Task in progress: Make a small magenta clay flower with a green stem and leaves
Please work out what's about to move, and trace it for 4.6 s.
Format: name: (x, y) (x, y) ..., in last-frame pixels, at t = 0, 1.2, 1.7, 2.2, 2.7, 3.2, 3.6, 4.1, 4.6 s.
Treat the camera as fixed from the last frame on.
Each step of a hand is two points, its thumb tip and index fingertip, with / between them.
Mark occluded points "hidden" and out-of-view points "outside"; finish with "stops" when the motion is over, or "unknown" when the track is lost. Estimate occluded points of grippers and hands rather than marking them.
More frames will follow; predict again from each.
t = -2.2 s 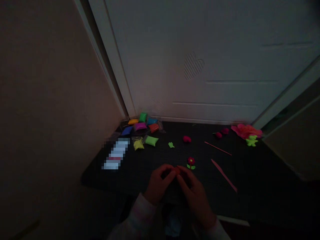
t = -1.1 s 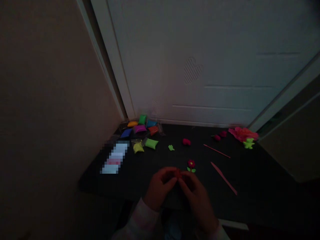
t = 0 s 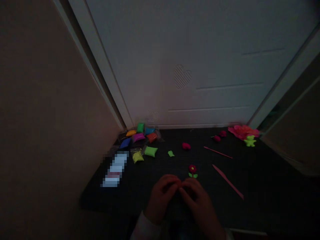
orange clay piece: (179, 185) (179, 185) (177, 185) (179, 187) (179, 186) (178, 186) (178, 186) (177, 187) (179, 197)
left hand: (178, 186)/(181, 183) (177, 186)/(179, 184) (178, 184)/(175, 177) (178, 186)/(176, 179) (178, 187)/(177, 179) (178, 187)/(177, 180) (178, 188)/(177, 180) (178, 190)/(175, 183) (178, 199)/(174, 190)
right hand: (179, 189)/(178, 188) (179, 189)/(178, 189) (178, 191)/(177, 190) (178, 192)/(178, 191) (178, 193)/(179, 192) (178, 192)/(178, 193) (178, 192)/(178, 193) (180, 196)/(178, 192) (181, 208)/(180, 200)

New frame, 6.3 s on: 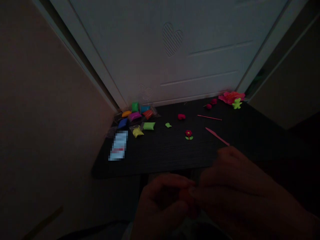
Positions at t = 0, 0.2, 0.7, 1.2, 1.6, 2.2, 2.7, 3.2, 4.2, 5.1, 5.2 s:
orange clay piece: (188, 199) (189, 199) (188, 194) (193, 192) (197, 195) (196, 199) (196, 197) (197, 197) (199, 200) stops
left hand: (192, 210)/(187, 189) (192, 206)/(190, 187) (192, 203)/(188, 180) (197, 205)/(187, 176) (202, 213)/(189, 178) (197, 208)/(194, 188) (197, 208)/(191, 187) (197, 210)/(192, 183) (197, 214)/(194, 187) (199, 214)/(195, 185) (199, 216)/(195, 185)
right hand: (199, 189)/(199, 208) (203, 197)/(196, 209) (209, 190)/(194, 199) (206, 195)/(194, 194) (209, 196)/(197, 186) (216, 192)/(203, 208) (219, 193)/(202, 204) (217, 195)/(205, 201) (216, 199)/(198, 194) (220, 197)/(201, 194) (218, 201)/(198, 192)

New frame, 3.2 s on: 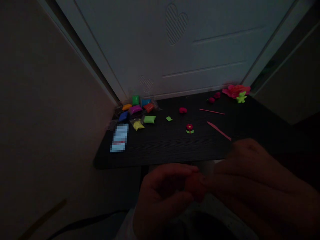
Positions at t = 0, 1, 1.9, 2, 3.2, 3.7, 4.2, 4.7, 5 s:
left hand: (196, 199)/(192, 173) (196, 203)/(194, 177) (198, 203)/(194, 175) (198, 204)/(195, 175) (207, 204)/(200, 176) (203, 202)/(200, 174) (203, 187)/(200, 175) (192, 190)/(199, 171) (193, 194)/(199, 173)
right hand: (217, 185)/(204, 191) (215, 189)/(198, 183) (219, 187)/(200, 184) (217, 191)/(197, 182) (219, 191)/(200, 185) (223, 190)/(204, 187) (213, 183)/(201, 184) (211, 186)/(195, 183) (216, 187)/(195, 185)

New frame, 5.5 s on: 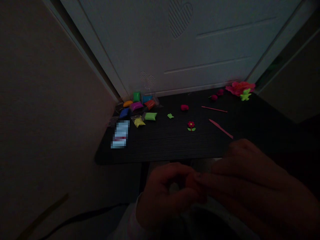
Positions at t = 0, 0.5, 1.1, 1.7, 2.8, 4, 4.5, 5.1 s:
orange clay piece: (195, 186) (193, 181) (196, 182) (195, 181) (186, 167) (190, 167) stops
left hand: (201, 196)/(203, 183) (193, 183)/(195, 163) (192, 179)/(195, 167) (189, 175)/(194, 166) (181, 161)/(186, 155) (187, 171)/(185, 158) (189, 177)/(183, 163) (181, 172)/(179, 164)
right hand: (220, 187)/(200, 190) (210, 181)/(199, 183) (213, 180)/(196, 178) (213, 181)/(196, 172) (196, 177)/(190, 169) (196, 182)/(196, 170) (200, 179)/(194, 173) (201, 181)/(193, 170)

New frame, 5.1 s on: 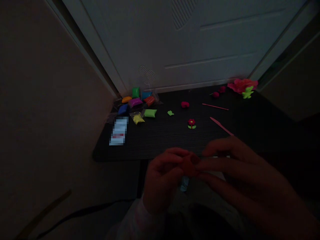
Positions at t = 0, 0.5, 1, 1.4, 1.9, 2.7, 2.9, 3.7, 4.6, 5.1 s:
orange clay piece: (190, 165) (189, 165) (205, 80) (190, 38) (188, 40) (186, 34) (188, 34) (188, 34) (189, 42) (189, 41)
left hand: (180, 170)/(178, 161) (188, 178)/(180, 162) (201, 87)/(196, 68) (189, 34)/(188, 20) (186, 39)/(184, 23) (183, 35)/(181, 23) (186, 39)/(183, 22) (185, 44)/(184, 23) (185, 41)/(190, 31) (187, 48)/(190, 30)
right hand: (201, 179)/(193, 168) (199, 177)/(191, 172) (217, 94)/(216, 90) (198, 51)/(193, 43) (191, 60)/(188, 44) (192, 49)/(190, 42) (194, 46)/(189, 43) (193, 46)/(192, 42) (195, 52)/(192, 45) (198, 48)/(193, 44)

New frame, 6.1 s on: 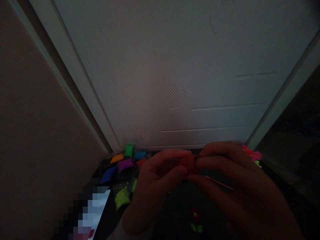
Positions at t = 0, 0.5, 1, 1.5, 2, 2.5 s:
orange clay piece: (188, 164) (188, 164) (178, 155) (182, 153) (182, 160) (181, 161)
left hand: (186, 169)/(186, 155) (182, 162)/(186, 152) (167, 153)/(166, 147) (180, 165)/(174, 151) (177, 170)/(174, 163) (175, 170)/(171, 167)
right hand: (193, 172)/(192, 169) (195, 172)/(191, 167) (196, 167)/(197, 156) (192, 166)/(191, 154) (188, 176)/(189, 165) (183, 178)/(187, 168)

